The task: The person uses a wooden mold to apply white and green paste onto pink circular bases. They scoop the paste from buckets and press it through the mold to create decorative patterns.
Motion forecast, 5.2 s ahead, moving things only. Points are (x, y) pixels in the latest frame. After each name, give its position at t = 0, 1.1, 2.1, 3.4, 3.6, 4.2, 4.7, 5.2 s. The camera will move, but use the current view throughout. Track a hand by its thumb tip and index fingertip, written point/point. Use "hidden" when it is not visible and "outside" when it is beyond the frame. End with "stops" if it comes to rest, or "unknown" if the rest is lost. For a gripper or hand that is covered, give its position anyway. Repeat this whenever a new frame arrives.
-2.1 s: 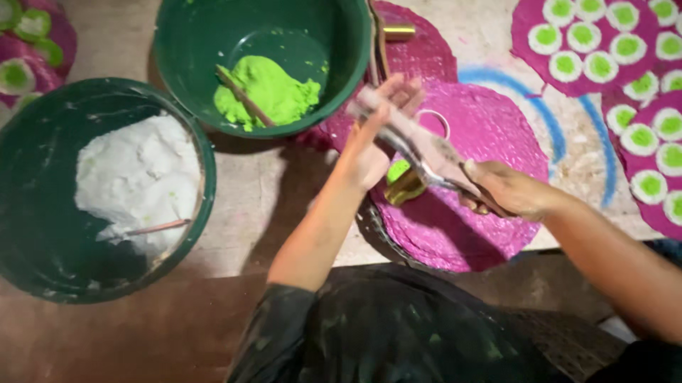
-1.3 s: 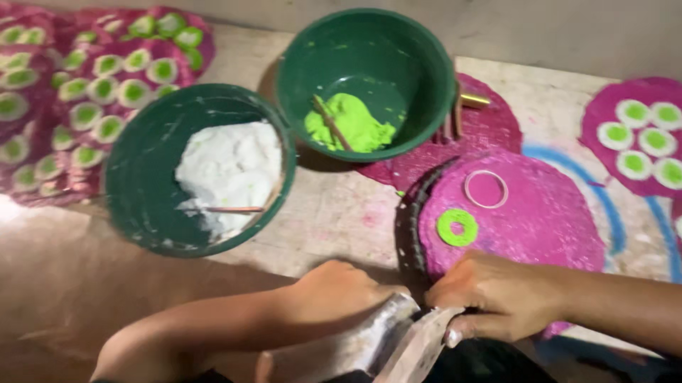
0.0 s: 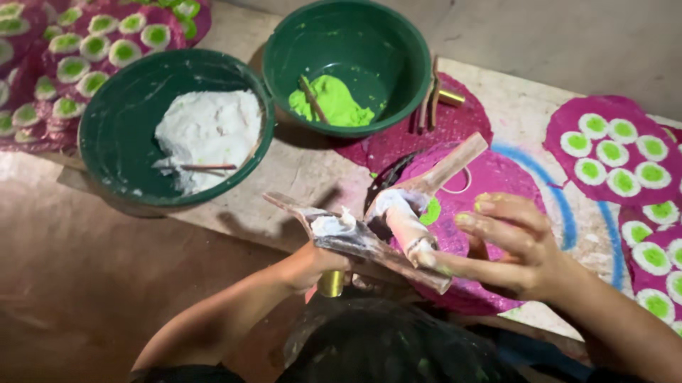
wooden press mold with plunger and brass nozzle: (362, 236) (130, 194) (91, 161) (154, 157) (174, 148) (145, 139) (161, 144) (205, 173)
wooden spatula coated with white paste: (200, 167) (208, 172) (236, 141) (261, 124) (152, 115) (222, 164) (229, 160) (264, 150)
left hand: (347, 267)/(371, 251) (156, 183)/(137, 178) (107, 149)/(60, 128) (183, 155)/(159, 130) (200, 155)/(164, 124) (169, 140)/(124, 121) (175, 144)/(147, 126) (222, 184)/(188, 148)
right hand: (462, 235)/(437, 259) (240, 165)/(234, 164) (266, 143)/(245, 137) (286, 130)/(256, 120) (227, 145)/(171, 115) (265, 183)/(236, 161) (258, 177)/(227, 157) (247, 172)/(230, 165)

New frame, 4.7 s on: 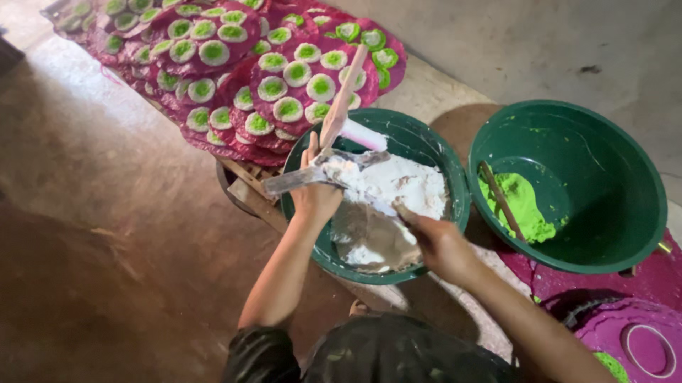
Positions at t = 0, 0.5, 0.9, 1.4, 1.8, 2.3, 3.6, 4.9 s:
wooden press mold with plunger and brass nozzle: (336, 165) (356, 202) (362, 190) (348, 195) (337, 198) (322, 173) (327, 141) outside
wooden spatula coated with white paste: (392, 207) (430, 213) (435, 203) (453, 196) (464, 201) (426, 179) (422, 236) (402, 214)
left hand: (346, 169)/(333, 146) (366, 218)/(352, 176) (371, 215)/(355, 160) (366, 199)/(356, 162) (361, 205)/(357, 173) (348, 174)/(334, 152) (349, 164)/(344, 140) outside
right hand: (410, 233)/(394, 205) (405, 225)/(392, 212) (405, 214)/(403, 205) (449, 213)/(421, 196) (481, 212)/(456, 197) (452, 210)/(443, 182) (445, 253)/(419, 229) outside

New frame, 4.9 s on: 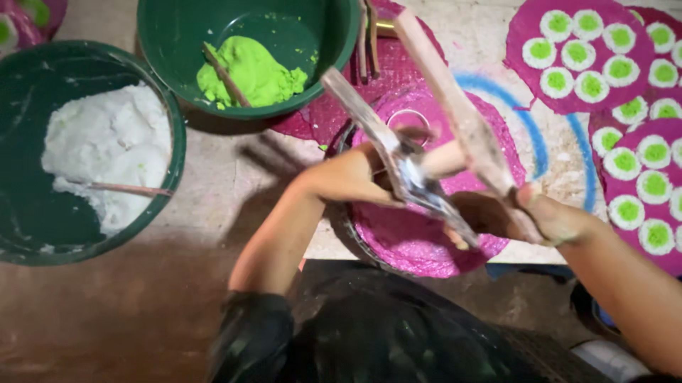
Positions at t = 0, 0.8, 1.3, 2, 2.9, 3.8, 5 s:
wooden press mold with plunger and brass nozzle: (435, 168) (421, 162) (413, 162) (532, 184) (511, 180) (400, 168) (487, 173)
thin pale guide ring: (408, 129) (408, 129) (408, 129) (408, 129) (386, 179) stops
round tray stacked with pink mats: (435, 183) (435, 183) (435, 183) (435, 183) (425, 165) stops
left hand: (404, 196)/(425, 129) (329, 91)/(358, 87) (327, 80)/(361, 85) (346, 174)/(344, 154) (385, 211)/(390, 202) (305, 110)/(324, 110) (396, 180)/(396, 135)
right hand: (536, 184)/(441, 211) (481, 171)/(470, 178) (458, 183)/(460, 214) (587, 246)/(504, 198) (564, 240)/(493, 202) (435, 170)/(441, 212) (534, 179)/(506, 194)

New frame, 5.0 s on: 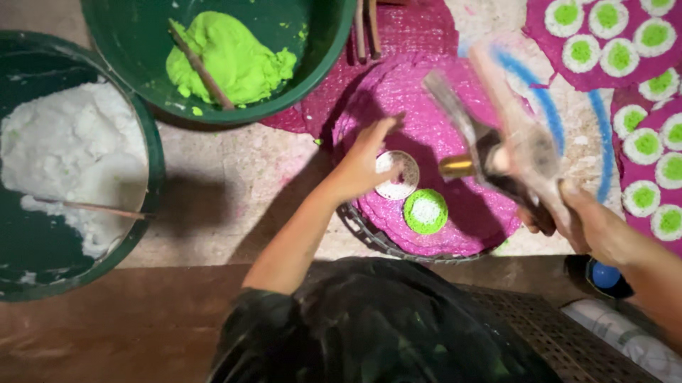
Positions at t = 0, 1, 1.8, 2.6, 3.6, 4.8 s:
wooden press mold with plunger and brass nozzle: (506, 160) (453, 155) (431, 112) (489, 116) (538, 192) (223, 230)
thin pale guide ring: (395, 174) (399, 131) (399, 131) (398, 129) (472, 90) hidden
left hand: (406, 169)/(406, 117) (351, 60)/(418, 51) (339, 44)/(353, 55) (389, 68)/(399, 67) (507, 210)/(546, 150) (225, 257)/(257, 238)
right hand: (562, 172)/(524, 182) (505, 165)/(478, 199) (468, 117)/(474, 145) (541, 132)/(528, 167) (539, 261)/(549, 228) (321, 143)/(288, 136)

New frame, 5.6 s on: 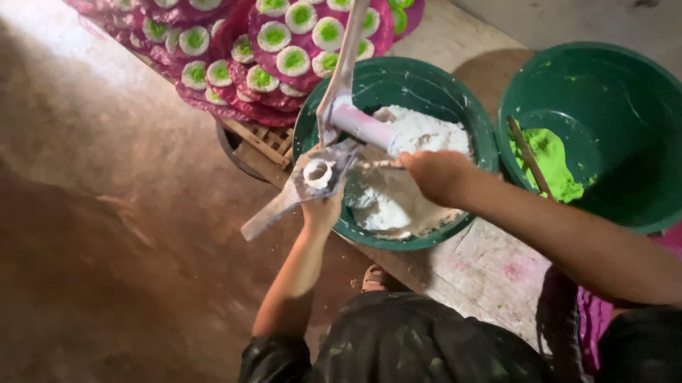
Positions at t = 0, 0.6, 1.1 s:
wooden press mold with plunger and brass nozzle: (323, 165) (319, 165) (328, 147)
wooden spatula coated with white paste: (386, 164) (413, 188) (444, 217)
left hand: (342, 169)/(326, 150) (339, 163)/(320, 145) (344, 147)/(327, 130)
right hand: (420, 172)/(414, 167) (391, 192)/(389, 192) (467, 229)/(440, 209)

